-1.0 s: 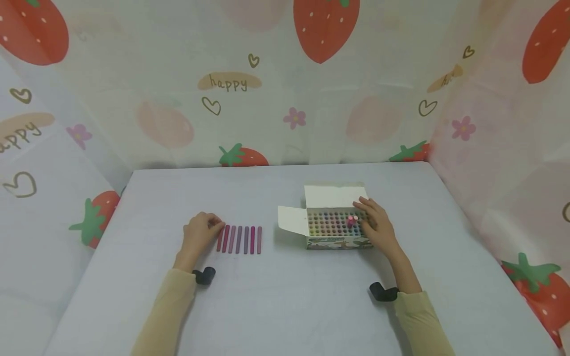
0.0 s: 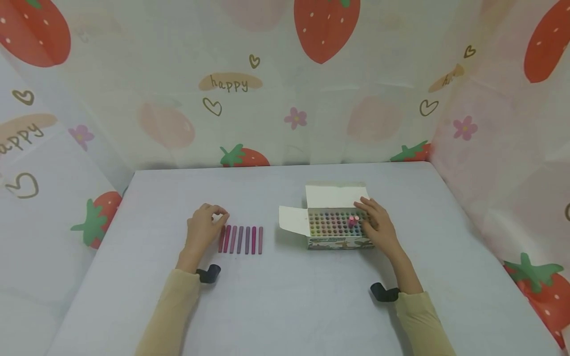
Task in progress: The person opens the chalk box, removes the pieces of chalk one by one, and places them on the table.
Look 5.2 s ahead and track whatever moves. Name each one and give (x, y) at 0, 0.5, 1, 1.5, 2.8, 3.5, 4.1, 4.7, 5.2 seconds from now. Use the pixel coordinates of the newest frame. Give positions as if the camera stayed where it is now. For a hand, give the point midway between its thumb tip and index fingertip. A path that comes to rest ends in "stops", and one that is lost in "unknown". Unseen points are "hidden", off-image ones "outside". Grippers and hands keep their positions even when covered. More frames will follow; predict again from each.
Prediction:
magenta chalk stick: (351, 222) (351, 222) (351, 222) (351, 222) (350, 220) (353, 213) (337, 211) (302, 211) (274, 212)
left hand: (229, 212) (252, 202) (287, 206) (322, 217) (345, 218) (345, 209) (330, 203) (297, 202) (269, 203)

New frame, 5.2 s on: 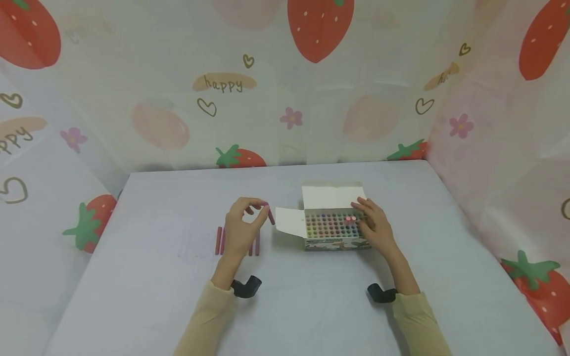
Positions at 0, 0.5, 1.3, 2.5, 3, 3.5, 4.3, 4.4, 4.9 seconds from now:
magenta chalk stick: (270, 214) (244, 218) (209, 237) (211, 240) stops
left hand: (265, 205) (239, 207) (209, 220) (213, 225) (215, 226) (214, 221) (243, 210) (250, 210) (288, 213)

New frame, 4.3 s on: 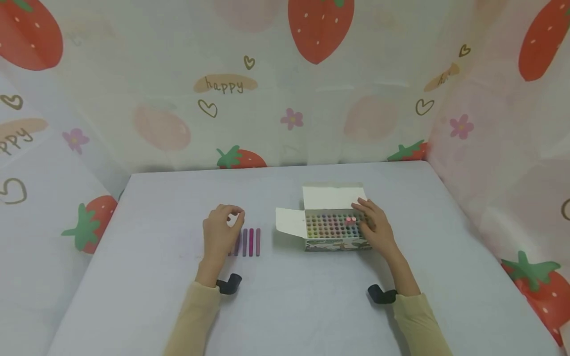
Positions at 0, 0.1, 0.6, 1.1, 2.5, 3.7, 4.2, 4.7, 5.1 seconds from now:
left hand: (243, 211) (251, 210) (289, 214) (324, 221) (342, 217) (340, 214) (340, 213) (339, 213) (332, 206)

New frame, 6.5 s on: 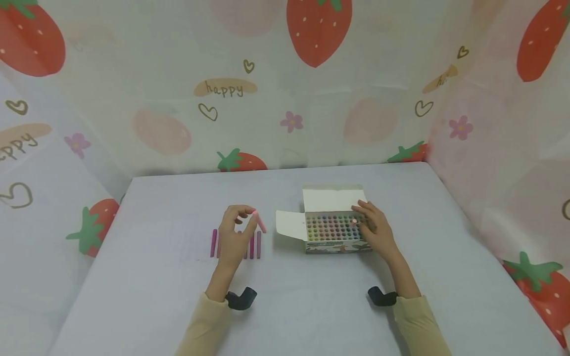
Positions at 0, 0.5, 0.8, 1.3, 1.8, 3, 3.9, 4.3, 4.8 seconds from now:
bright pink chalk stick: (260, 222) (229, 229) (218, 236) (206, 248) (207, 243) stops
left hand: (255, 211) (226, 218) (216, 221) (209, 228) (210, 225) (248, 209) (336, 226) (346, 219) (347, 219)

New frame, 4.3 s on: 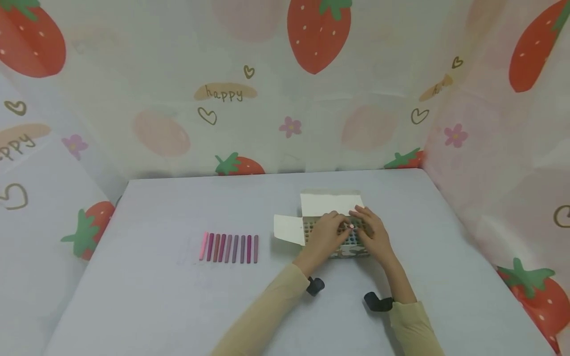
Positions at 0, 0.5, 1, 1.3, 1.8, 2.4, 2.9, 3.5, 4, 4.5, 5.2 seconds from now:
pale pink chalk stick: (351, 226) (351, 227) (351, 227) (351, 226) (350, 226) (348, 222) (345, 220) (339, 223) (324, 228) (300, 229) (263, 225)
left hand: (343, 224) (344, 224) (344, 223) (344, 222) (343, 221) (340, 214) (336, 214) (331, 216) (317, 218) (295, 220) (259, 217)

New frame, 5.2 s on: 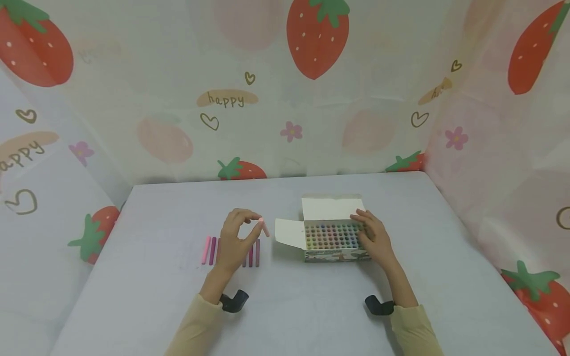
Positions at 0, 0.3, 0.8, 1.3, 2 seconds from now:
pale pink chalk stick: (265, 227) (252, 229) (223, 239) (200, 250) (201, 248)
left hand: (260, 220) (248, 220) (224, 226) (203, 231) (205, 232)

